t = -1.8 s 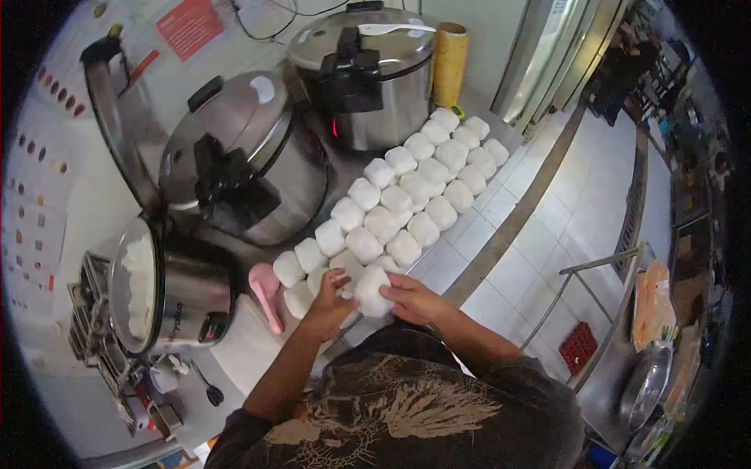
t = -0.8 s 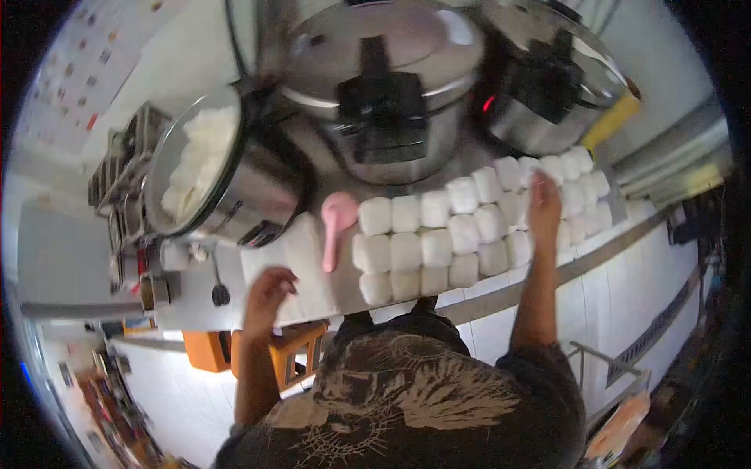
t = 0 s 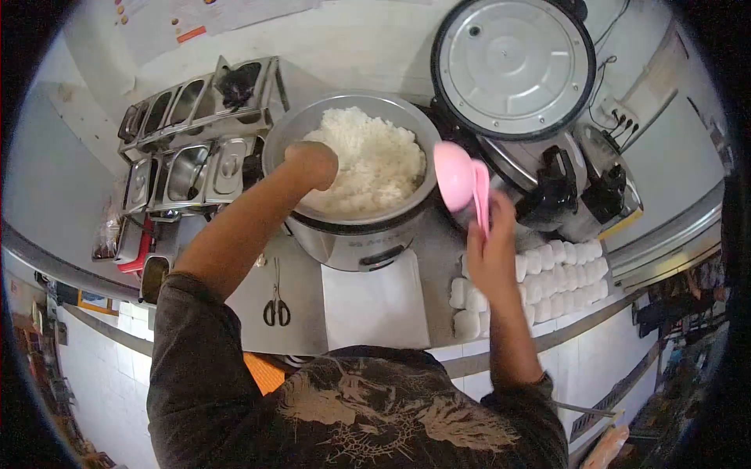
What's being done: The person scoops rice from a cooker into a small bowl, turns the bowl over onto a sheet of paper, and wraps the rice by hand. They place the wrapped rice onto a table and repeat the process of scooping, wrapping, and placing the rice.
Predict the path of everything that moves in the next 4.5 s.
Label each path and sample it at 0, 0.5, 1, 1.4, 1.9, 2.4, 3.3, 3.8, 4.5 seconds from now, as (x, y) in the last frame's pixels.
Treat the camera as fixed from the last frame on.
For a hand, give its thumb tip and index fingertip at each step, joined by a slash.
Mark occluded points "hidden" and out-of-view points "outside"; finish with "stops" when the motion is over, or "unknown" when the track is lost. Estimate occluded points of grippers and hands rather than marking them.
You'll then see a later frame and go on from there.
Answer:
pink rice scoop bowl: (459, 182) (353, 119) (329, 177) (337, 181) (415, 176) (403, 173) (395, 176) (400, 206) (371, 302)
white rice paddle: hidden (296, 186) (286, 172) (292, 169) (386, 175) (389, 157) (382, 163) (324, 168) (322, 198)
left hand: (316, 178)/(313, 174) (271, 226)/(265, 226) (290, 218)/(290, 223) (292, 218)/(286, 223) (360, 224)/(371, 194) (361, 185)/(378, 167) (371, 175)/(380, 162) (331, 185)/(320, 163) (343, 346)/(347, 331)
right hand: (479, 223)/(491, 195) (356, 123)/(360, 116) (352, 176)/(353, 172) (359, 187)/(368, 195) (426, 196)/(430, 206) (421, 198)/(426, 209) (422, 200)/(420, 208) (458, 249)/(450, 254) (405, 329)/(387, 311)

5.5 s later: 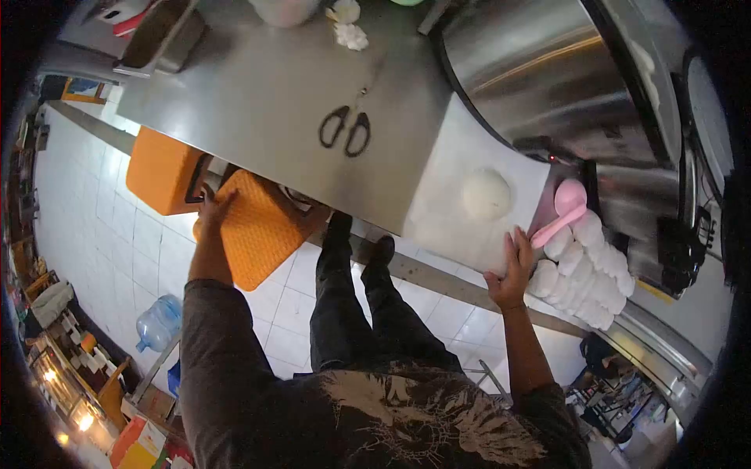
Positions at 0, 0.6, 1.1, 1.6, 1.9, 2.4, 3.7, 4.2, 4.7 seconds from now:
white paper rice wrapper: (475, 197) (475, 197) (475, 197) (481, 198) (486, 199) (472, 213) (471, 218) (471, 222) (459, 220)
orange plastic stool: (258, 229) (314, 265) (429, 328) stops
left hand: (234, 192)/(203, 178) (302, 241)/(268, 227) (360, 252)/(360, 235) (467, 269)/(485, 238) (452, 236)/(464, 228) (438, 248)/(439, 238) (467, 232)/(484, 218) (468, 272)/(495, 242) (442, 260)/(463, 222)
right hand: (486, 269)/(508, 234) (497, 272)/(519, 245) (507, 267)/(514, 257) (518, 251)/(520, 247) (524, 266)/(533, 257) (515, 276)/(514, 272) (528, 240)/(515, 224) (496, 275)/(509, 250) (470, 277)/(503, 241)

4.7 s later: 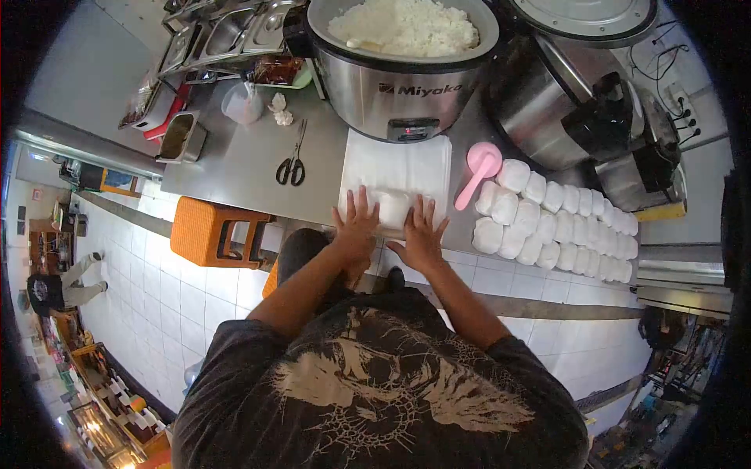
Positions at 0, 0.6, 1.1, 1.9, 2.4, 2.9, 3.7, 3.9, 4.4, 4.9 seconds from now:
white paper rice wrapper: (391, 211) (398, 204) (394, 208) (394, 234) (445, 240) (492, 304) (583, 294) (632, 281) (636, 249) (645, 226)
left hand: (369, 235)/(376, 204) (378, 202)/(382, 194) (366, 218)/(374, 210) (389, 230)/(388, 214) (421, 239)/(431, 225) (488, 314)/(499, 260) (489, 249)/(486, 251) (485, 228)/(481, 231) (494, 242)/(486, 236) (460, 190)/(454, 190)
right hand: (395, 242)/(412, 208) (413, 208)/(416, 203) (417, 227)/(413, 220) (410, 241)/(413, 224) (453, 254)/(459, 233) (519, 317)/(504, 286) (583, 292)/(587, 296) (630, 280)/(636, 286) (636, 251)/(643, 251) (646, 233)/(651, 231)

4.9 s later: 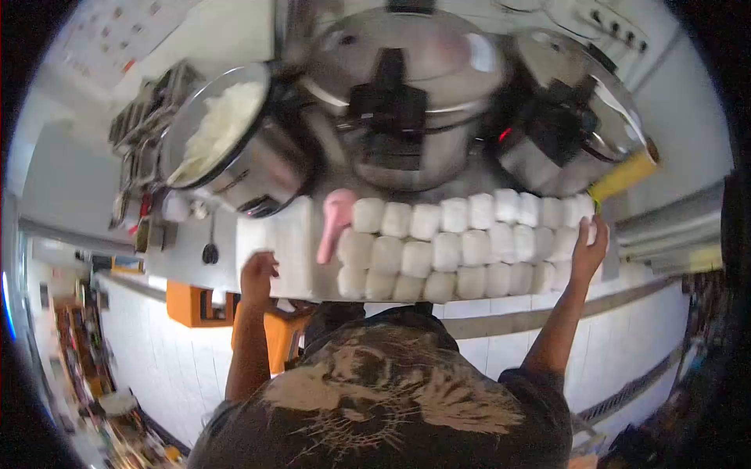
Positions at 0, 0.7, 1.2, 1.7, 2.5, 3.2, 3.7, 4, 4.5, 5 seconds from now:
pink rice scoop bowl: (336, 217) (306, 180) (242, 75) (211, 137) (217, 143) (231, 143) (218, 135) (223, 137) (248, 221) (267, 254)
white rice paddle: (188, 168) (162, 165) (146, 164) (179, 181) (174, 160) (209, 130) (205, 128) (210, 131) (191, 163) (191, 163)
left hand: (270, 257)/(273, 256) (188, 154)/(190, 151) (140, 187)/(144, 189) (172, 205)/(182, 199) (159, 199)/(155, 175) (181, 167)/(193, 148) (175, 166)/(183, 147) (182, 169)/(188, 146) (185, 214)/(182, 201) (248, 282)/(252, 269)
right hand: (582, 221)/(595, 213) (297, 219)/(290, 197) (232, 85)/(237, 74) (206, 143)/(209, 137) (190, 153)/(199, 156) (205, 154)/(212, 161) (206, 154)/(213, 165) (205, 152)/(212, 163) (241, 240)/(241, 229) (282, 265)/(262, 253)

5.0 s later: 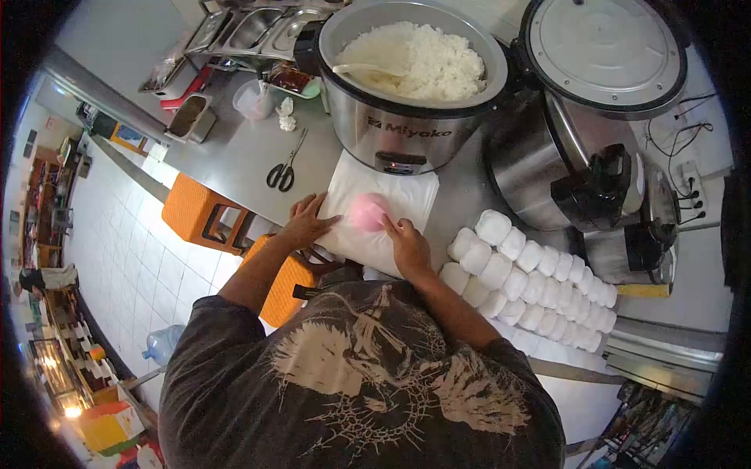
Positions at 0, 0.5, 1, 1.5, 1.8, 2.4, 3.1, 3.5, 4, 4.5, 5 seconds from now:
pink rice scoop bowl: (370, 212) (422, 202) (463, 196) stops
white paper rice wrapper: (375, 218) (376, 219) (370, 222) (363, 230) (370, 221) (374, 210) (373, 212) (371, 232) stops
left hand: (327, 232)/(339, 219) (331, 216)/(331, 210) (336, 220)/(336, 203) (324, 238)/(324, 234) (335, 205)/(331, 205) (353, 170)/(350, 159) (344, 188)/(345, 181) (350, 227)/(364, 216) (354, 246)/(365, 214) (354, 225)/(364, 214) (354, 228)/(357, 222)
right hand: (397, 236)/(383, 215) (428, 237)/(443, 207) (375, 251)/(382, 235) (399, 260)/(403, 255) (410, 235)/(419, 233) (367, 254)/(371, 233) (408, 204)/(413, 198) (396, 250)/(394, 246) (367, 250)/(398, 233) (382, 249)/(392, 235) (389, 236)/(396, 233)

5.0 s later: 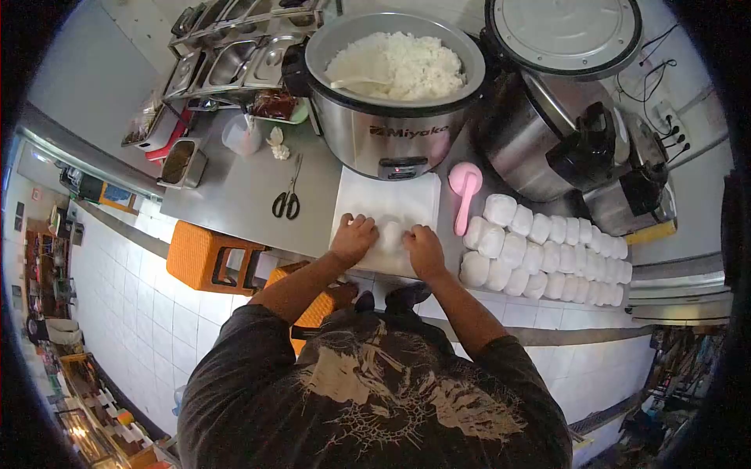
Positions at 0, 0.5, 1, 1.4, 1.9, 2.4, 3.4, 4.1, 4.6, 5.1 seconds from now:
pink rice scoop bowl: (465, 186) (465, 186) (465, 186) (465, 186) (465, 186) (465, 186) (469, 184) (459, 43) (385, 43) (403, 24)
white rice paddle: (360, 82) (360, 82) (360, 82) (360, 82) (360, 82) (360, 82) (360, 82) (338, 41) (330, 85) (311, 89)
white paper rice wrapper: (391, 234) (387, 233) (390, 225) (407, 259) (498, 274) (478, 269) (473, 264) stops
left hand: (370, 239)/(373, 233) (365, 238)/(371, 235) (376, 219)/(379, 212) (402, 261)/(406, 251) (502, 281)/(514, 268) (491, 276)/(479, 264) (468, 259)/(473, 244) (322, 66)/(316, 70) (323, 112)/(322, 104) (313, 113)/(320, 112)
right hand: (406, 240)/(412, 235) (405, 258)/(405, 248) (407, 229)/(410, 223) (431, 265)/(435, 253) (516, 279)/(513, 262) (492, 279)/(499, 262) (453, 203)/(456, 193) (484, 46)/(486, 39) (371, 33)/(388, 37) (406, 18)/(414, 20)

